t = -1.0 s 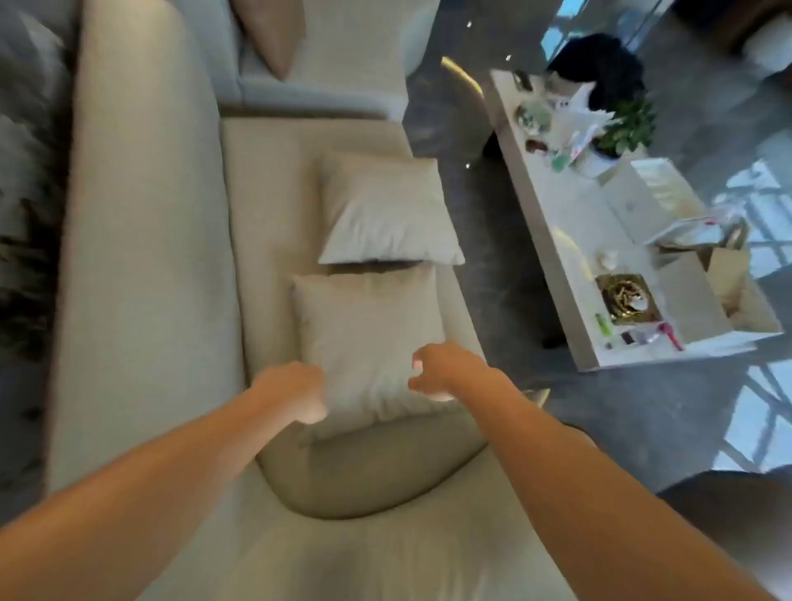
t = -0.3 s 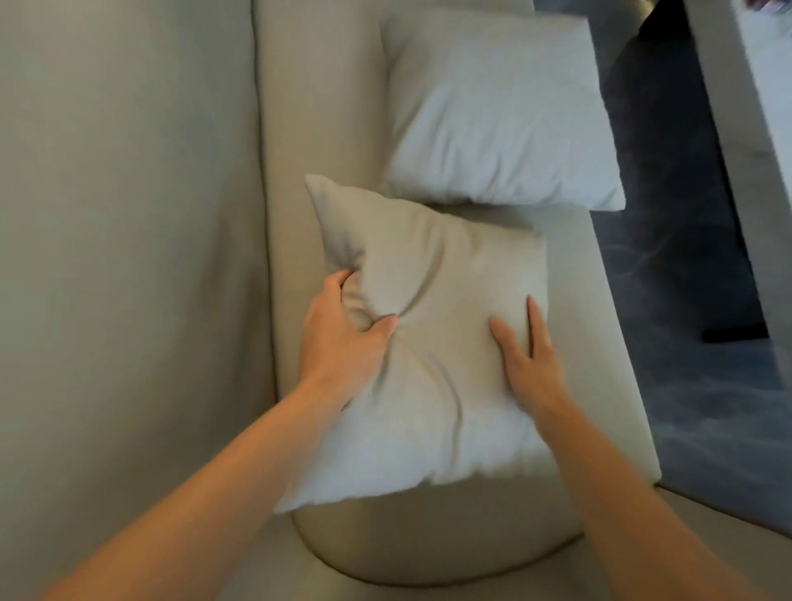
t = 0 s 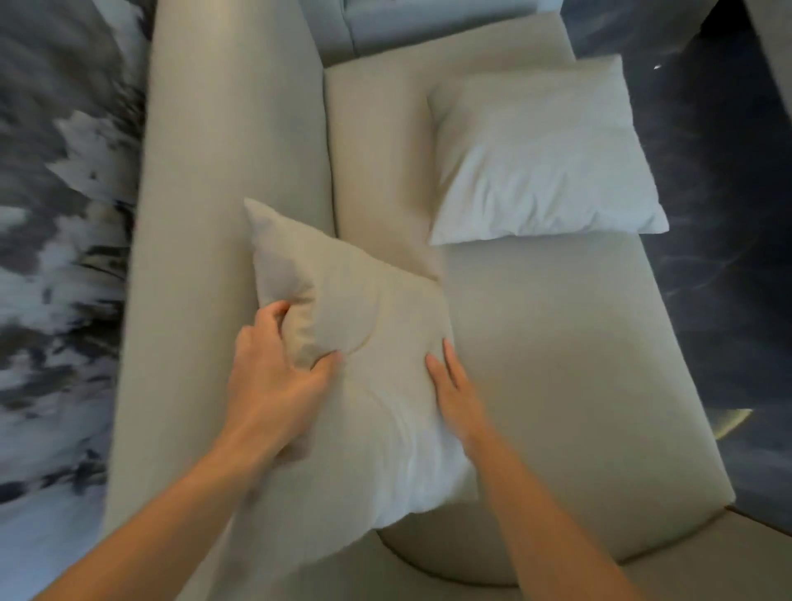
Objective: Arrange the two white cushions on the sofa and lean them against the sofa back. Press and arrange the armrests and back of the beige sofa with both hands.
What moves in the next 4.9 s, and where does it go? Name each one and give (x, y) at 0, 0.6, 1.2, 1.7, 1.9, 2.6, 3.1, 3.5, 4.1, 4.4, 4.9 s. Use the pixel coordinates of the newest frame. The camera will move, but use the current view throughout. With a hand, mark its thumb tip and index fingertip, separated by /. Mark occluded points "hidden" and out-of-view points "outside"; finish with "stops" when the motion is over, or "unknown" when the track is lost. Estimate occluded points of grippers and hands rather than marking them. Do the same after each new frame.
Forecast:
white cushion: (353, 397) (359, 319) stops
white cushion: (542, 155) (542, 155) (516, 154) (291, 103) (271, 96) (303, 182) stops
beige sofa: (495, 335) (495, 335) (495, 335) (495, 335) (495, 335) (495, 335) (495, 335) (482, 361) (480, 387) (461, 363) (425, 363)
left hand: (337, 354)/(294, 304) (460, 215)/(428, 199) (470, 193)/(458, 193) (286, 139)/(276, 126) (258, 169)/(252, 166) outside outside outside outside outside outside/(127, 574)
right hand: (428, 356)/(444, 338) (508, 252)/(519, 242) (550, 187)/(591, 168) (351, 135)/(368, 162) (318, 154)/(337, 173) outside outside outside outside outside outside

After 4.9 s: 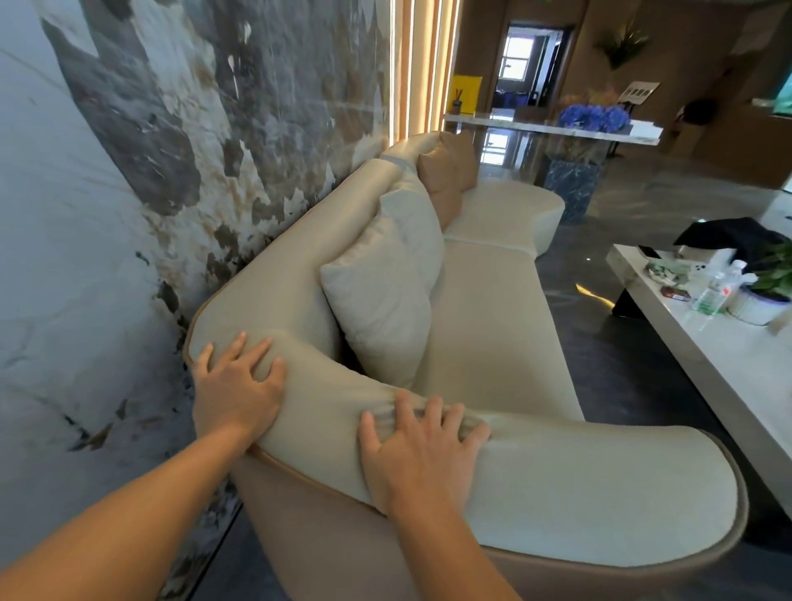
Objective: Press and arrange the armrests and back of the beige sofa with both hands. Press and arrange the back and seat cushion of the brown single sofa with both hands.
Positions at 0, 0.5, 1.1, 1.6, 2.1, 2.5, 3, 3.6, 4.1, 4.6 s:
beige sofa: (452, 353) (479, 350) (443, 351) (402, 347) (507, 415) stops
left hand: (280, 356)/(269, 339) (369, 408)/(353, 380) (402, 424)/(387, 398) (378, 419)/(373, 399) outside unknown
right hand: (370, 411)/(402, 392) (403, 439)/(415, 390) (408, 434)/(422, 390) (394, 422)/(416, 393) outside unknown

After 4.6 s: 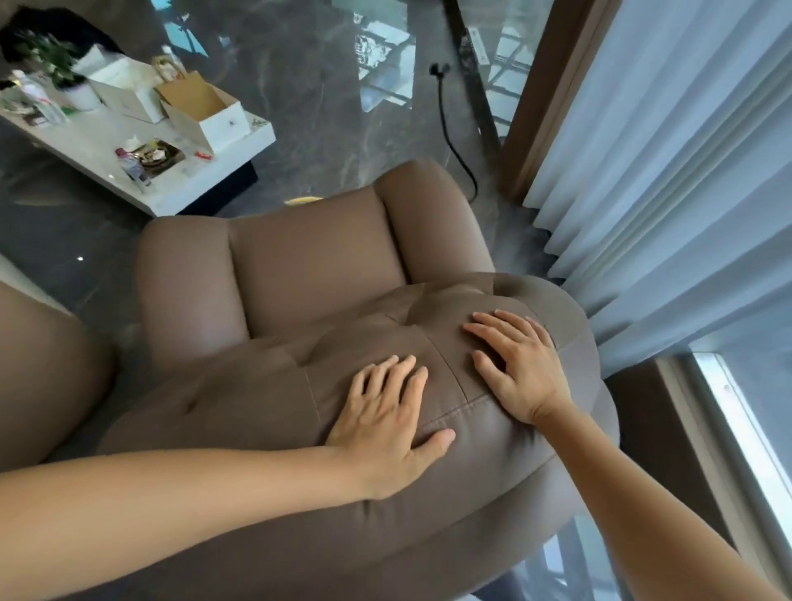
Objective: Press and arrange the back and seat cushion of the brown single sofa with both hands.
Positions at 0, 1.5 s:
brown single sofa: (353, 359) (440, 312)
left hand: (449, 427)/(423, 363) (493, 470)/(450, 423)
right hand: (477, 348)/(466, 325) (470, 416)/(442, 371)

